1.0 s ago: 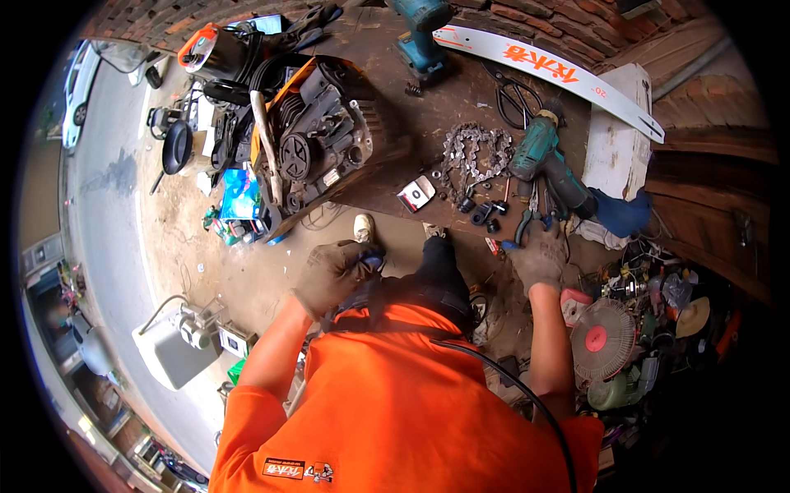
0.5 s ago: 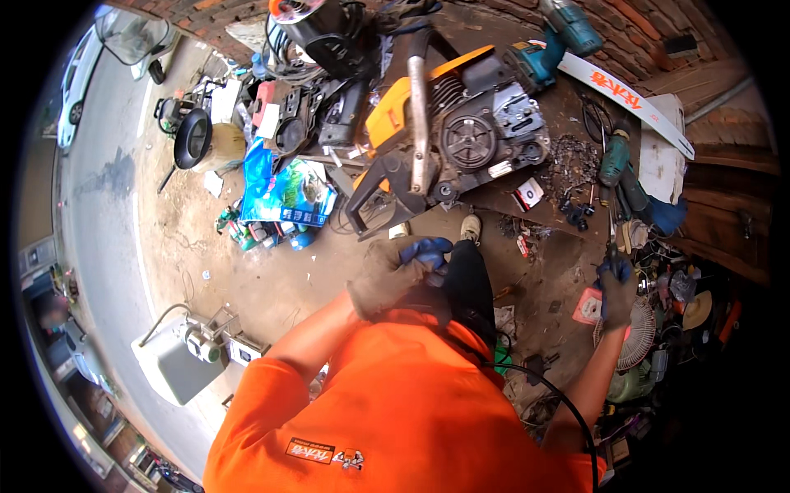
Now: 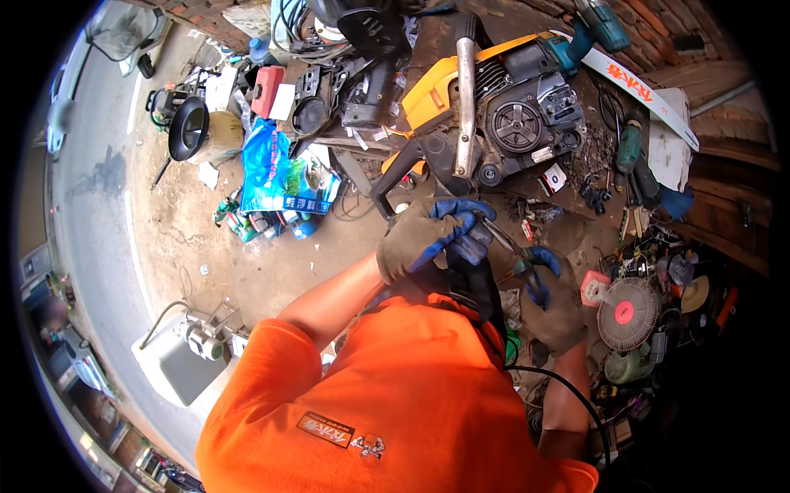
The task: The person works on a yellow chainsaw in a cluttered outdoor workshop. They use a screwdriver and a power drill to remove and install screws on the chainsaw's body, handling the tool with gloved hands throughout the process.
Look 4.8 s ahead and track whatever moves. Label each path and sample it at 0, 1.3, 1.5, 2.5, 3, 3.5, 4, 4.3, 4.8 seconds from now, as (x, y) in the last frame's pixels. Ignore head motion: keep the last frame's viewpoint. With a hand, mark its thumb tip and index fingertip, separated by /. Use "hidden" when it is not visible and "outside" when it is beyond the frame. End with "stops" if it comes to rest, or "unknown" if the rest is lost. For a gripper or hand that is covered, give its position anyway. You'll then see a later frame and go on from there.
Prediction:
long-nose pliers with dark green handles: (510, 245) (512, 225) (516, 224) (518, 224) (515, 223) (522, 208) hidden hidden hidden
left hand: (472, 219)/(486, 216) (475, 189)/(490, 153) (478, 189)/(485, 163) (484, 179)/(485, 164) (477, 178)/(481, 160) (467, 172)/(476, 151) (471, 172)/(481, 151) (475, 175)/(486, 154) (475, 177)/(481, 156)
right hand: (523, 286)/(525, 266) (510, 264)/(506, 258) (521, 259)/(518, 251) (529, 261)/(525, 255) (521, 264)/(512, 264) (540, 238)/(550, 234) (546, 209)/(547, 186) (569, 204)/(557, 178) (570, 244)/(562, 230)

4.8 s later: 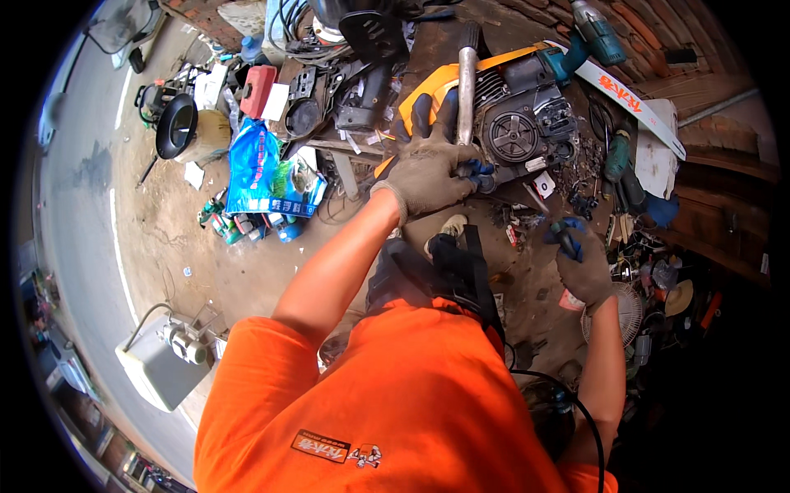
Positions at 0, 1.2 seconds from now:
left hand: (472, 184)/(478, 164) (543, 222)/(544, 233)
right hand: (562, 252)/(554, 238) (566, 279)/(558, 249)

